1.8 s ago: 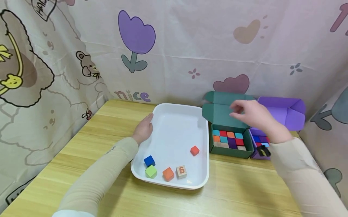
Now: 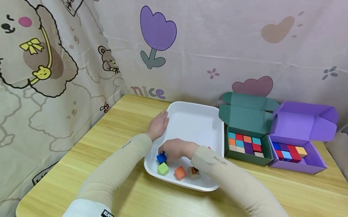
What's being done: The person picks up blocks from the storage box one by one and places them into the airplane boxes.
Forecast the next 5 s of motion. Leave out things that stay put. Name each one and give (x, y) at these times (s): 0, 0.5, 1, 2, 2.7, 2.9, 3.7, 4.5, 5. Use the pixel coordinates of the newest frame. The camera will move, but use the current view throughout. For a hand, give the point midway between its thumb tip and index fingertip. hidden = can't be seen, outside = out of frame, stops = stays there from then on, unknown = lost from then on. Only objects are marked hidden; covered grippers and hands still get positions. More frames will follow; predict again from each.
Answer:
blue cube block: (162, 158) (164, 155) (176, 146) (215, 137) (261, 139) (273, 142) (311, 152) (310, 155) (309, 155)
right hand: (160, 159) (162, 157) (173, 148) (212, 139) (258, 140) (271, 144) (311, 155) stops

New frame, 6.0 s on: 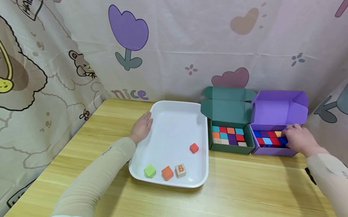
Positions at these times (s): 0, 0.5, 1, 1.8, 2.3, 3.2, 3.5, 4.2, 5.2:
light green cube block: (150, 171) (150, 171) (150, 171) (150, 171) (150, 171) (150, 171) (149, 169) (153, 159) (183, 137)
right hand: (285, 143) (283, 142) (279, 133) (214, 114) (172, 126) (145, 166) (144, 171) (151, 161) (181, 140)

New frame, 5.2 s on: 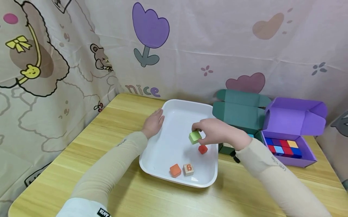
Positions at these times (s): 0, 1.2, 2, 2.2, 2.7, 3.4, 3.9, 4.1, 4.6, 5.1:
light green cube block: (195, 137) (265, 138) (279, 149) (278, 150) (277, 150) (274, 150) (274, 150) (275, 150) (274, 152) (274, 153)
right hand: (193, 139) (264, 140) (279, 152) (277, 153) (276, 152) (275, 153) (276, 152) (276, 152) (274, 155) (276, 153)

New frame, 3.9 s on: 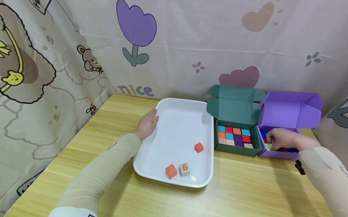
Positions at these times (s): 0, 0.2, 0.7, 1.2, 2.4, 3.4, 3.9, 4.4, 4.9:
right hand: (272, 148) (271, 148) (270, 151) (272, 149) (219, 125) (169, 138) (165, 158) (168, 173) (167, 168)

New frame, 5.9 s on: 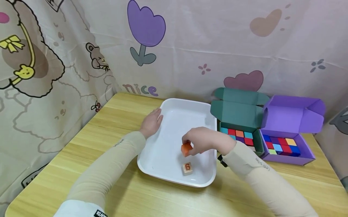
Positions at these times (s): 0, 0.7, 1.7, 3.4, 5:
orange cube block: (186, 149) (206, 142) (252, 137) (284, 149) (280, 152)
right hand: (184, 153) (204, 146) (251, 140) (285, 153) unknown

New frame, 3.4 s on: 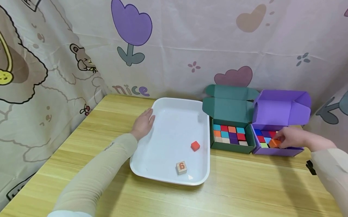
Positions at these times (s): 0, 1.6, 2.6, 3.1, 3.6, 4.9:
wooden number 6 block: (181, 168) (181, 168) (181, 168) (181, 168) (180, 168) (192, 152)

